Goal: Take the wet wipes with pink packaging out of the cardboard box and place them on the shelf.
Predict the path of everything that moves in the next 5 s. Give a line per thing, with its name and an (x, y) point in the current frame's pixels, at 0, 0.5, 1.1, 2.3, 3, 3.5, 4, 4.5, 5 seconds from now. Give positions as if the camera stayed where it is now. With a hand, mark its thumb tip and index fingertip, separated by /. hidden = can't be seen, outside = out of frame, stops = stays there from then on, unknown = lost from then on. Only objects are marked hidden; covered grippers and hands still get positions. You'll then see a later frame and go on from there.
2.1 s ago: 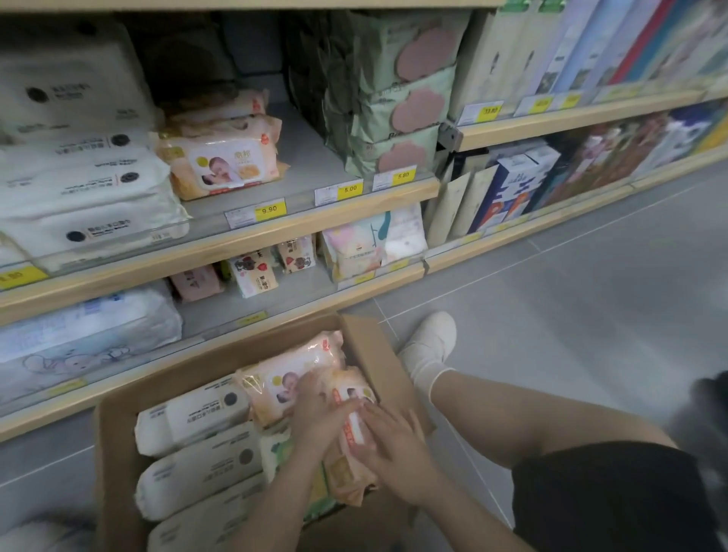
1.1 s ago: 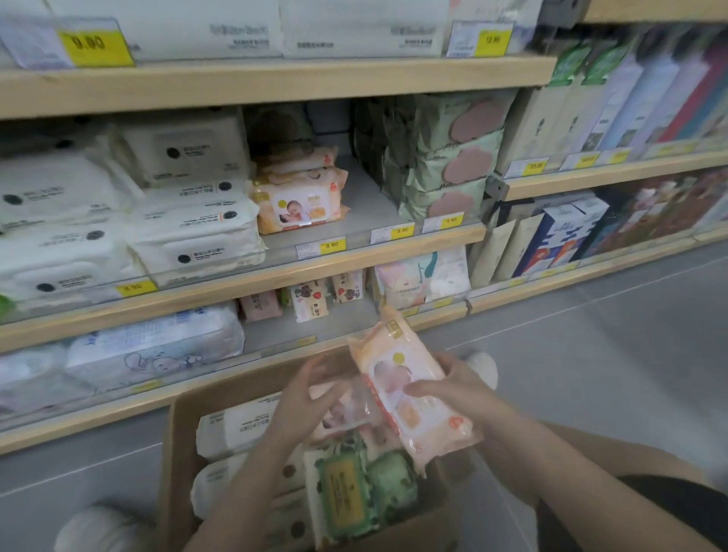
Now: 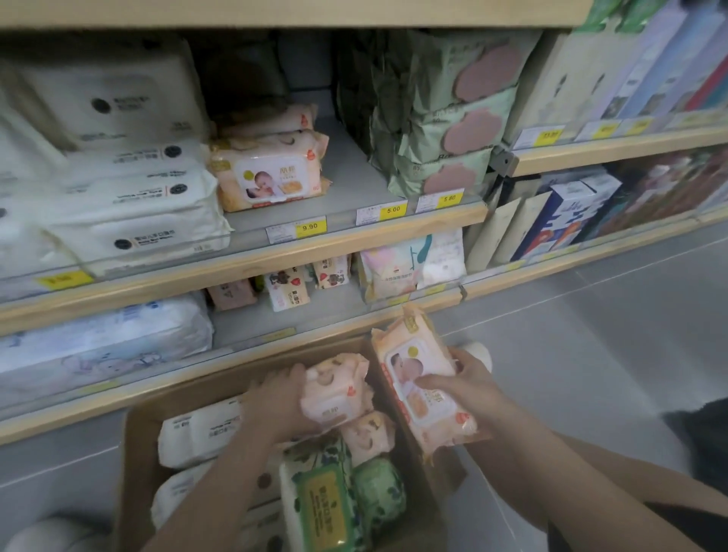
peach-pink baby wipes pack: (423, 381) (348, 289) (264, 186) (263, 199) (273, 198) stops
peach-pink baby wipes pack: (318, 396) (147, 345) (109, 292) (157, 286) (200, 263) (282, 219) (277, 122) (257, 116) (261, 122)
left hand: (334, 428)/(305, 380) (153, 397)/(120, 319) (116, 327)/(69, 269) (158, 321)/(123, 267) (207, 293)/(171, 245) (240, 211)/(165, 161) (237, 142)/(197, 100) (224, 123)/(186, 103) (222, 131)/(185, 113)
right hand: (417, 385)/(432, 358) (352, 312)/(356, 262) (283, 198)/(256, 149) (257, 173)/(274, 158) (257, 151)/(281, 135) (312, 231)/(322, 183) (311, 144)/(326, 113) (286, 118)/(309, 95) (293, 126)/(317, 114)

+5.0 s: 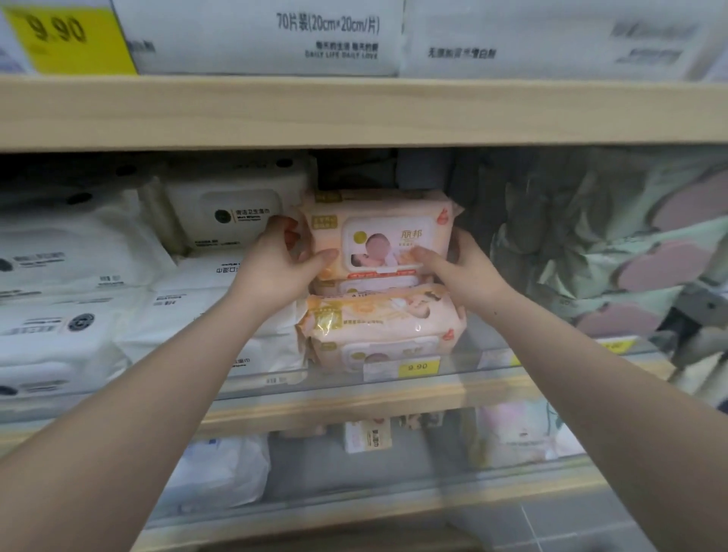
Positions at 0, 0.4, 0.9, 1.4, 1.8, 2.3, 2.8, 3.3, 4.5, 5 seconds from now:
peach-pink baby wipes pack: hidden outside outside outside outside outside outside outside (319, 437) (322, 440)
green leaf-print wipes pack: hidden outside outside outside outside outside outside outside (491, 299) (485, 309)
left hand: (335, 248)/(299, 227) (315, 330)/(298, 298) outside outside outside outside outside outside (286, 506)/(319, 391) (288, 508)/(326, 384)
right hand: (414, 245)/(438, 231) (418, 308)/(437, 271) outside outside outside outside outside outside (525, 325)/(490, 245) (513, 325)/(475, 256)

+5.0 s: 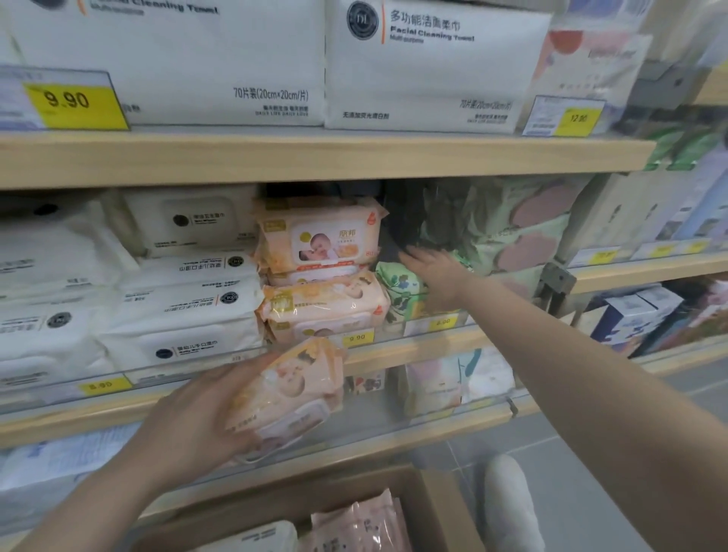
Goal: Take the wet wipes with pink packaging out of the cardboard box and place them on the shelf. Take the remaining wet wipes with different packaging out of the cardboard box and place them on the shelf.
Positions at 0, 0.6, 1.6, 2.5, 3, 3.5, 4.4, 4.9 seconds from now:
peach-pink baby wipes pack: (282, 398) (330, 472) (330, 262) (346, 242) stops
green leaf-print wipes pack: (415, 290) (431, 288) stops
left hand: (259, 439)/(283, 347) (320, 513)/(336, 409) (308, 292)/(266, 258) (145, 529)/(125, 492) outside outside outside outside
right hand: (429, 301)/(400, 248) (378, 497)/(370, 419) (365, 264)/(377, 243) (315, 486)/(323, 422) outside outside outside/(386, 513) outside/(381, 506)

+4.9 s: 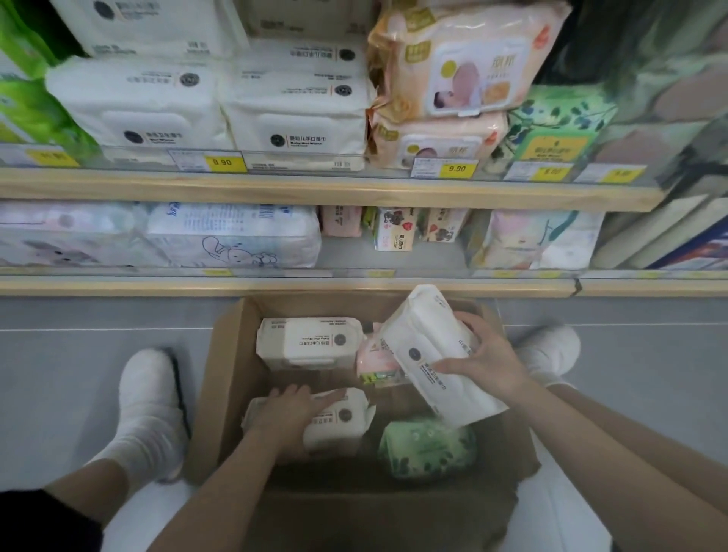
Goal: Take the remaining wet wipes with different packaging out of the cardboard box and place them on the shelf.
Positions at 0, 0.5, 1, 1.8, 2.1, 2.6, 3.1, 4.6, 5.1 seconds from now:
white wet wipes pack: (441, 355) (439, 270) (234, 34) (295, 15) (304, 13) (305, 4) outside (308, 18) (308, 18)
white wet wipes pack: (309, 421) (270, 356) (58, 215) (114, 212) (115, 223) (135, 231) (151, 228) (149, 16) (155, 44)
left hand: (322, 446)/(346, 382) (294, 398)/(311, 295) (32, 264)/outside (84, 244)/(47, 107) (79, 250)/(42, 114) (100, 256)/(71, 125) (120, 251)/(90, 124) (51, 7)/outside (54, 13)/outside
right hand: (430, 368)/(447, 317) (432, 298)/(446, 210) (229, 82)/outside (229, 48)/outside (256, 43)/outside (260, 69)/outside (289, 32)/outside outside (141, 32)/outside

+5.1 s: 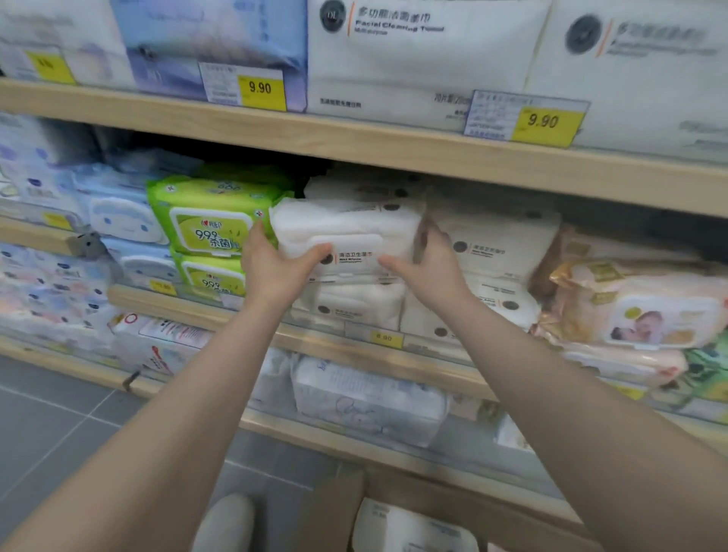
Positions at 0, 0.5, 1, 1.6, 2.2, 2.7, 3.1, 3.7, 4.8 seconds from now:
green leaf-print wipes pack: hidden outside outside outside outside outside outside (425, 529) (348, 388)
white wet wipes pack: (413, 530) (413, 530) (410, 547) outside outside outside outside (678, 536) (474, 274)
left hand: (329, 241)/(265, 224) (375, 518)/(352, 482) outside/(355, 522) outside/(353, 526) outside outside outside outside/(441, 467) (333, 441)/(348, 338)
right hand: (377, 255)/(411, 223) (460, 504)/(458, 456) outside/(426, 514) outside/(421, 526) outside outside outside outside/(712, 484) (445, 317)/(409, 252)

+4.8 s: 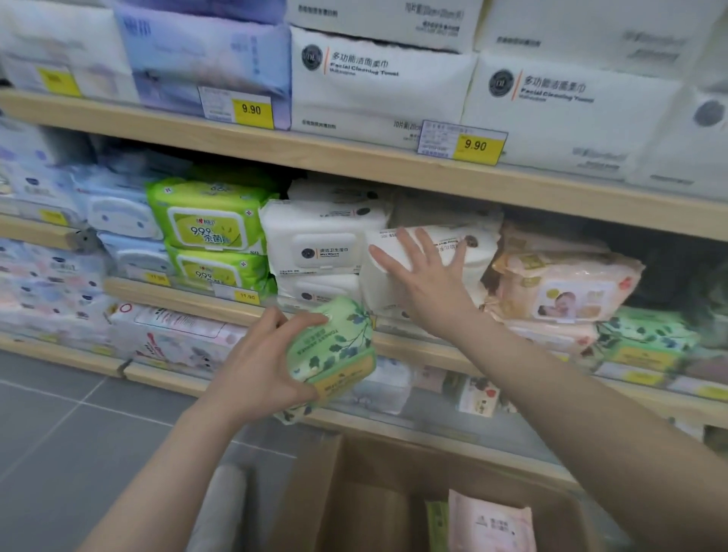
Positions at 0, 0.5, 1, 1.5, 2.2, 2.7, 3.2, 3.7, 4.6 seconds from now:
peach-pink baby wipes pack: (566, 288) (566, 288) (566, 288) (566, 288) (566, 288) (569, 283) (550, 288) (552, 286) (574, 294)
green leaf-print wipes pack: (328, 355) (325, 360) (341, 377) (456, 457) (663, 499) (710, 314) (680, 300) (683, 295) (705, 303)
white wet wipes pack: (430, 264) (446, 259) stops
left hand: (315, 395)/(327, 316) (314, 402)/(326, 321) (330, 416)/(346, 336) (453, 499)/(461, 393) (662, 464)/(629, 434) (625, 294)/(612, 249) (586, 296)/(590, 255) (581, 295)/(584, 255) (546, 383)/(539, 350)
right hand: (407, 299)/(377, 246) (407, 284)/(405, 234) (402, 274)/(403, 224) (480, 487)/(450, 389) (680, 534)/(635, 423) (726, 358)/(726, 265) (676, 323)/(657, 262) (645, 320)/(632, 265) (623, 373)/(625, 319)

